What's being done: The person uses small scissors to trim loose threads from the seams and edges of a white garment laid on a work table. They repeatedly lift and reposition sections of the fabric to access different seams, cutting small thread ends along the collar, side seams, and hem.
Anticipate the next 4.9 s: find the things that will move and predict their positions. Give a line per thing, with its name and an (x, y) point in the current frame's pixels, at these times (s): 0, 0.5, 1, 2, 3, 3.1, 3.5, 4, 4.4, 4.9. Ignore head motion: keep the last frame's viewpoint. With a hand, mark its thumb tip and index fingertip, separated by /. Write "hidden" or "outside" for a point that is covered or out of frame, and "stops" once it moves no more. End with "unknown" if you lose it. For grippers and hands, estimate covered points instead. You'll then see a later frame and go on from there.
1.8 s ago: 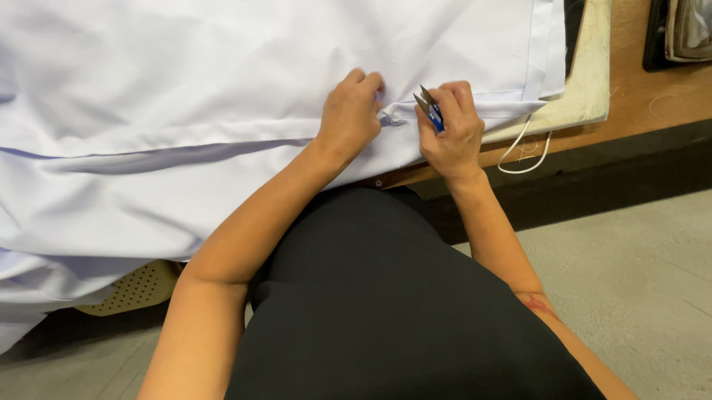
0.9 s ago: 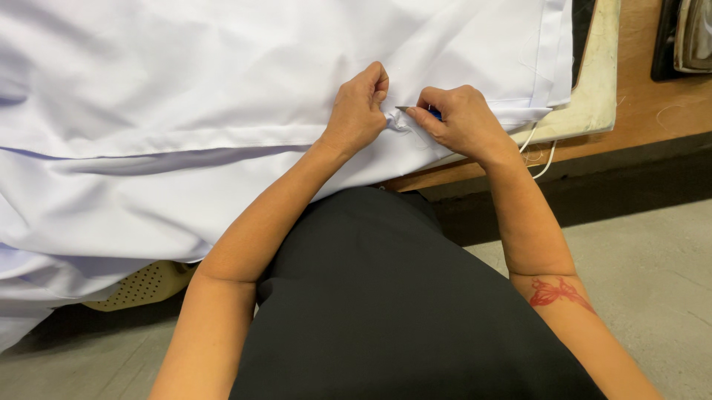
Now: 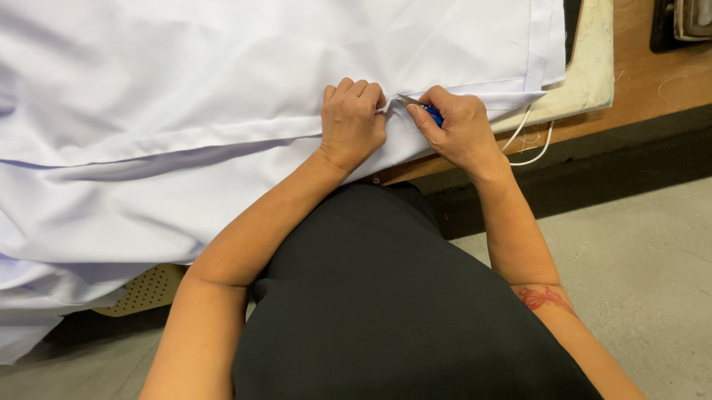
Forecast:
blue-handled thread snips: (424, 108) (424, 104) (417, 106) (412, 82) (444, 113) (454, 111) (483, 101) (426, 105) (423, 106) (418, 105)
white garment: (249, 120) (245, 119) (246, 120) (242, 119) (265, 114) (260, 118) (258, 116) (253, 114) stops
left hand: (382, 111)/(378, 109) (384, 109)/(378, 106) (382, 96)/(381, 96) (376, 92)/(382, 83) (421, 131)/(419, 91) (419, 132)/(419, 95) (408, 82)/(407, 85) (396, 70)/(393, 75) stops
right hand: (409, 109)/(423, 110) (408, 103)/(422, 105) (403, 105)/(417, 102) (398, 76)/(408, 78) (435, 117)/(448, 117) (439, 119)/(446, 121) (462, 105)/(461, 106) (411, 97)/(426, 108) (408, 98)/(422, 110) (402, 99)/(419, 109)

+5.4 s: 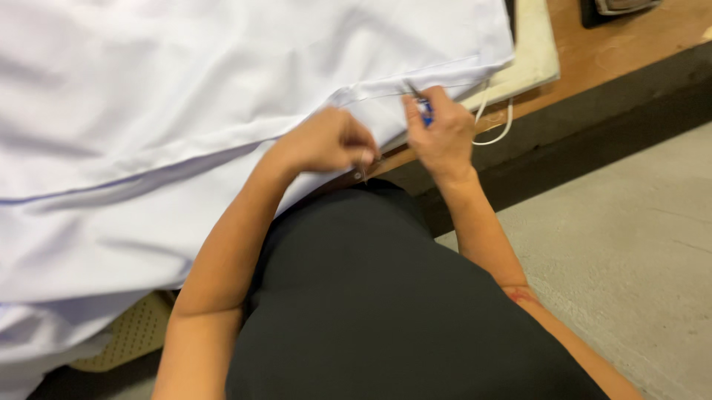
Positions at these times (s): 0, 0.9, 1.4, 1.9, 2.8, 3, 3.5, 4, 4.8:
blue-handled thread snips: (422, 103) (462, 69) (454, 76) (481, 45) (458, 32) (491, 19) (448, 70) (490, 85) (453, 133)
white garment: (211, 133) (211, 133) (214, 142) (223, 128) (223, 128) (223, 128) (220, 139) stops
left hand: (368, 143)/(372, 140) (394, 102)/(396, 81) (417, 72)/(420, 65) (432, 150)/(439, 153) (416, 18)/(418, 22) (428, 156)/(446, 149) (399, 150)/(404, 99) (418, 104)/(417, 93) (397, 86)/(411, 76)
right hand: (409, 97)/(424, 102) (453, 64)/(468, 58) (449, 82)/(459, 74) (464, 42)/(480, 40) (448, 30)/(464, 21) (467, 16)/(485, 11) (428, 84)/(450, 64) (461, 82)/(471, 68) (432, 129)/(441, 127)

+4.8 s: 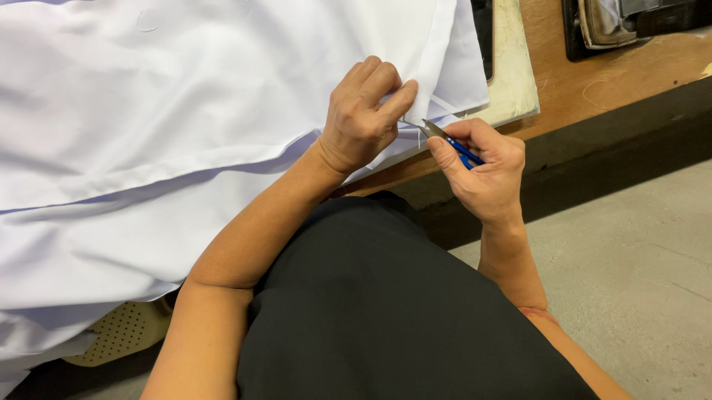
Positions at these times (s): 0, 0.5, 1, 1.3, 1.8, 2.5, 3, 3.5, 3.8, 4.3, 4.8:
blue-handled thread snips: (452, 142) (449, 135) (463, 108) (456, 91) (456, 111) (443, 98) (438, 97) (447, 101) (446, 103) (442, 108) (468, 97)
white garment: (214, 144) (216, 140) (215, 141) (213, 138) (212, 153) (207, 151) (202, 151) (206, 152) (207, 153) (208, 154) (189, 167)
left hand: (397, 92)/(412, 83) (396, 92)/(413, 76) (392, 94)/(408, 84) (416, 106)/(425, 91) (416, 101)/(416, 87) (409, 88)/(411, 86) (407, 87)/(411, 85) (405, 91)/(407, 77) (395, 92)/(405, 71) (395, 99)/(404, 79) (292, 67)/(238, 2)
right hand: (431, 138)/(440, 136) (427, 130)/(438, 130) (444, 116)/(451, 108) (433, 99)/(435, 93) (438, 105)/(443, 117) (432, 90)/(430, 102) (424, 88)/(427, 100) (428, 94)/(435, 104) (426, 98)/(441, 108) (424, 96)/(438, 114) (454, 92)/(460, 93)

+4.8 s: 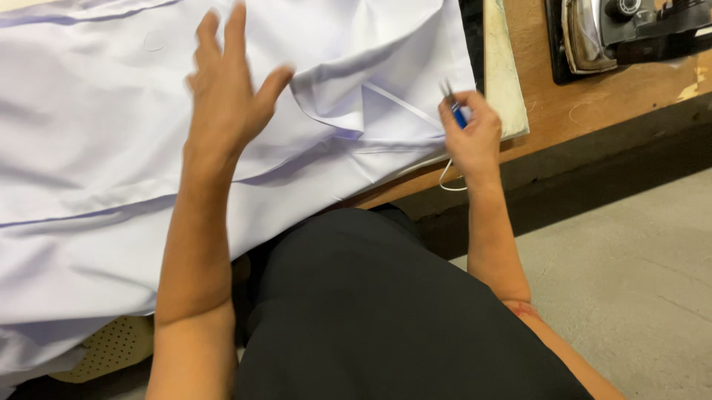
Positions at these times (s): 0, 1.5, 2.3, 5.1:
blue-handled thread snips: (454, 108) (549, 14) (452, 159) (419, 113)
left hand: (286, 80)/(234, 18) outside (182, 216)/(142, 172) (243, 1)/outside
right hand: (441, 103)/(447, 104) outside/(538, 7) (426, 162)/(436, 165) (388, 129)/(391, 112)

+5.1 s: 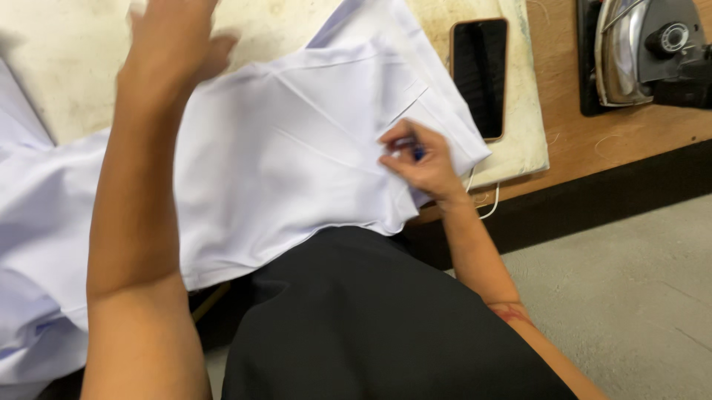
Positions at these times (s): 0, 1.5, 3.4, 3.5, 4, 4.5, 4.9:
blue-handled thread snips: (414, 144) (421, 89) (435, 78) (408, 130) (418, 184) (398, 160) (383, 157)
white garment: (217, 194) (194, 211) (156, 246) (160, 230) (175, 243) (185, 236) (182, 233)
left hand: (246, 34)/outside (131, 256)/(121, 253) (21, 258)/(22, 258) (49, 250)/(44, 251) (304, 137)/(308, 134) (358, 111)/(355, 106) (341, 96)/(336, 103)
right hand: (383, 158)/(386, 142) (418, 83)/(414, 76) (423, 99)/(412, 86) (411, 143)/(394, 119) (401, 173)/(399, 169) (395, 164)/(389, 161) (368, 153)/(384, 151)

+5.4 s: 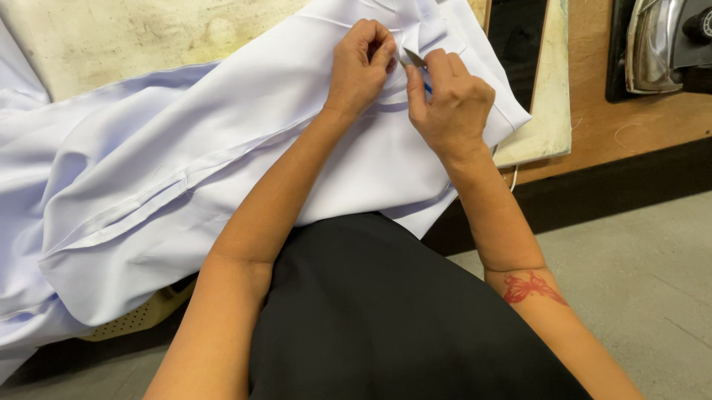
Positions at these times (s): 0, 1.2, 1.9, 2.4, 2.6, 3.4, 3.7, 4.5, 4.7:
blue-handled thread snips: (422, 70) (469, 85) (444, 114) (430, 118) (435, 101) (363, 107) (365, 97) (387, 83) (402, 67)
white garment: (214, 176) (199, 169) (199, 169) (199, 169) (199, 169) (210, 153) (202, 157) (206, 181) (206, 181)
left hand: (393, 40)/(388, 49) (407, 103)/(412, 88) (426, 61)/(415, 66) (18, 301)/(9, 295) (76, 246)/(68, 245) (334, 83)/(327, 53) (338, 84)/(328, 51) unknown
right hand: (412, 64)/(432, 69) (457, 81)/(465, 78) (435, 108)/(445, 111) (423, 121)/(439, 115) (428, 107)/(437, 99) (352, 100)/(368, 99) (350, 91)/(366, 95) (371, 81)/(386, 80) (393, 65)/(404, 72)

